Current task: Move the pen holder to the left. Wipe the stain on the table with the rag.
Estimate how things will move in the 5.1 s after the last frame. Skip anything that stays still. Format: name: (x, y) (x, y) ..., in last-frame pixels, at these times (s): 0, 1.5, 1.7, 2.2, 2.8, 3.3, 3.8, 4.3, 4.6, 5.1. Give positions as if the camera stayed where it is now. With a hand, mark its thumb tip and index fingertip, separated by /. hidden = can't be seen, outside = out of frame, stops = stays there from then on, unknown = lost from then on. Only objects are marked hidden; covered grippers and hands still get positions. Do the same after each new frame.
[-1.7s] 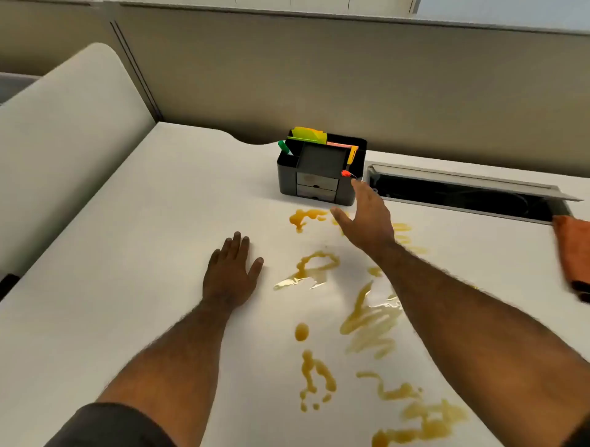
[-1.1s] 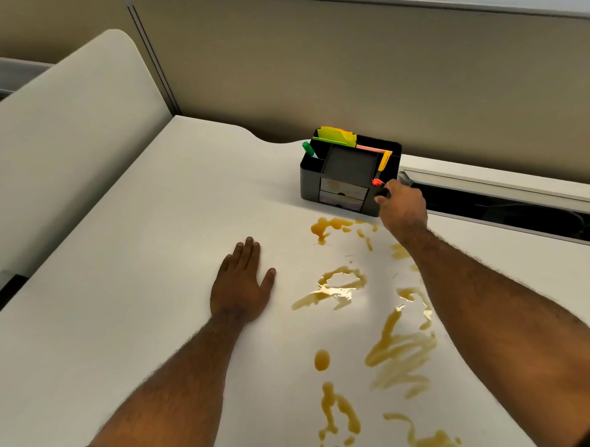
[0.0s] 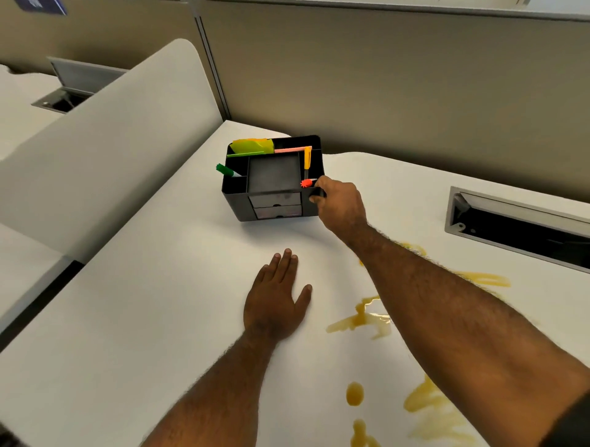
black pen holder with drawers: (274, 178) (254, 189) stops
orange rag with black trim: outside outside outside outside outside outside outside outside (543, 233) (364, 231)
left hand: (306, 285)/(292, 253) (309, 286)/(292, 253) (331, 277)/(312, 244) (477, 292)/(457, 247) outside outside outside outside outside/(584, 252) (356, 272)/(362, 244)
right hand: (313, 197)/(317, 192) (357, 225)/(376, 192) (397, 242)/(419, 211) (556, 306)/outside outside outside outside outside outside (437, 258)/(427, 241)

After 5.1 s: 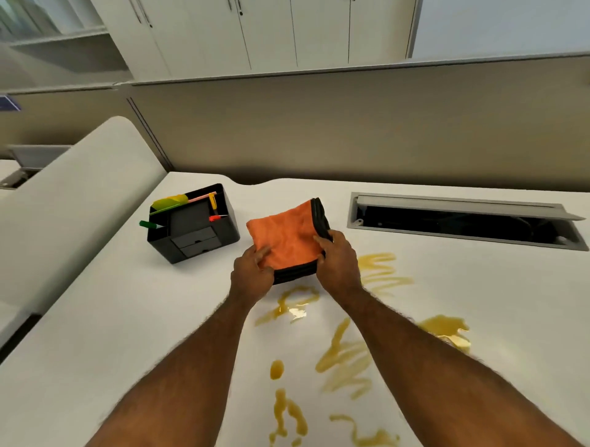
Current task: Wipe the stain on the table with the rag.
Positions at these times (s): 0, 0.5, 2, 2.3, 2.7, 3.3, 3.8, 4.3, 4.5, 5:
orange rag with black trim: (289, 241) (288, 258) (378, 265) (388, 265) (342, 253) (305, 261) (412, 260) (361, 265) (328, 269) (298, 327)
left hand: (268, 270)/(272, 248) (242, 273)/(229, 254) (240, 276)/(226, 258) (240, 277)/(226, 258) (240, 276)/(226, 257) (237, 275)/(227, 256) (236, 276)/(226, 258) (233, 279)/(228, 260) (222, 293)/(217, 272) (216, 298)/(213, 279)
right hand: (321, 246)/(315, 235) (287, 257)/(302, 238) (334, 252)/(342, 232) (344, 253)/(352, 233) (302, 244)/(313, 226) (268, 263)/(271, 241) (355, 256)/(372, 235) (306, 265)/(317, 244) (278, 276)/(283, 252) (251, 360)/(239, 326)

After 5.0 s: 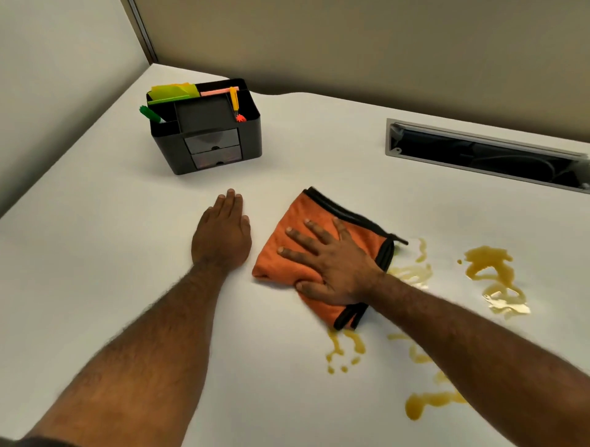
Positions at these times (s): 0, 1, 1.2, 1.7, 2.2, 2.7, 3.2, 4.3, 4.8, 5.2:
orange rag with black trim: (324, 257) (334, 199) (319, 207) (335, 335) (396, 253) (491, 244) (494, 247) (526, 278) (534, 312) (413, 298)
left hand: (243, 217)/(235, 196) (244, 217)/(236, 194) (243, 216)/(235, 193) (244, 217)/(235, 195) (242, 217)/(234, 195) (271, 208)/(252, 191) (270, 210)/(253, 192) (265, 210)/(254, 192) (283, 217)/(262, 195) (280, 242)/(257, 217)
right hand: (297, 283)/(280, 247) (299, 194)/(306, 171) (287, 209)/(288, 183) (303, 360)/(288, 316) (362, 251)/(361, 222) (460, 228)/(470, 208) (475, 229)/(486, 213) (504, 263)/(508, 242) (509, 292)/(523, 274) (386, 291)/(395, 260)

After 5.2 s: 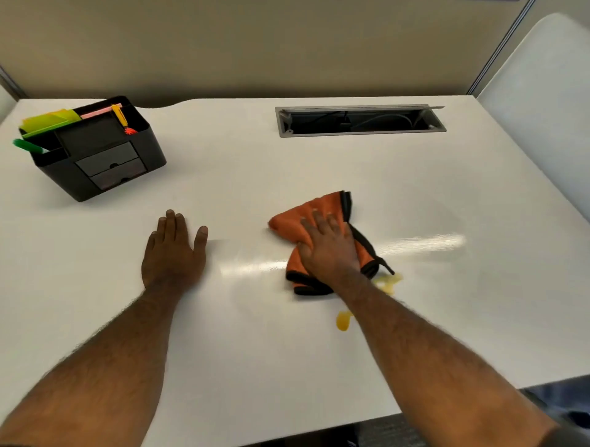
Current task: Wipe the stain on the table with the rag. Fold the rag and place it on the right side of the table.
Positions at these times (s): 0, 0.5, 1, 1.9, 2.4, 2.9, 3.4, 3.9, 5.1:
orange rag with black trim: (324, 242) (357, 235) (460, 248) (286, 307) (376, 302) (441, 275) (424, 255) (399, 253) (463, 162)
left hand: (201, 231)/(176, 217) (202, 247)/(173, 229) (202, 247)/(173, 229) (203, 252)/(182, 238) (204, 253)/(182, 239) (205, 248)/(181, 237) (281, 224)/(254, 209) (405, 209)/(383, 197) (482, 116)/(490, 109)
right hand: (302, 243)/(304, 218) (344, 240)/(340, 219) (442, 245)/(446, 228) (270, 321)/(267, 287) (367, 317)/(359, 287) (432, 262)/(437, 244) (415, 233)/(428, 217) (440, 220)/(438, 203) (558, 114)/(548, 105)

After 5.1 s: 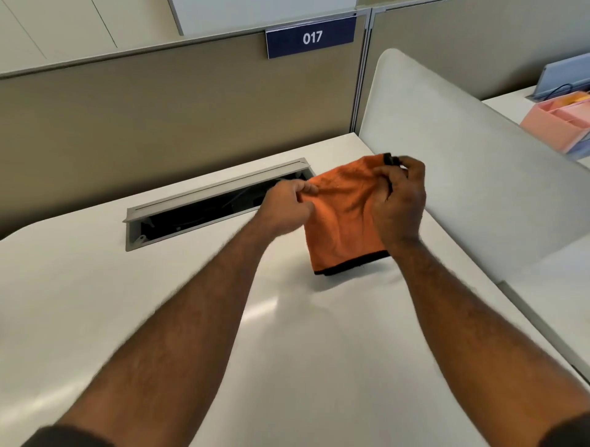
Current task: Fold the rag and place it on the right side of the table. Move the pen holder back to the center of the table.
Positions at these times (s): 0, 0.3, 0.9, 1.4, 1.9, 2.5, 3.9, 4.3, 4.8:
black pen holder with drawers: outside outside outside outside outside outside outside (47, 263) (112, 214)
orange rag with black trim: (350, 215) (352, 189) (347, 198) (352, 195) stops
left hand: (307, 204)/(319, 189) (322, 193)/(323, 175) (340, 234)/(330, 215) (290, 224)/(276, 206) (68, 253)/(57, 240) outside outside outside outside
right hand: (389, 183)/(378, 173) (376, 164)/(371, 145) (344, 219)/(353, 200) (300, 214)/(312, 200) (138, 250)/(161, 223) outside outside outside (65, 222)/(52, 232)

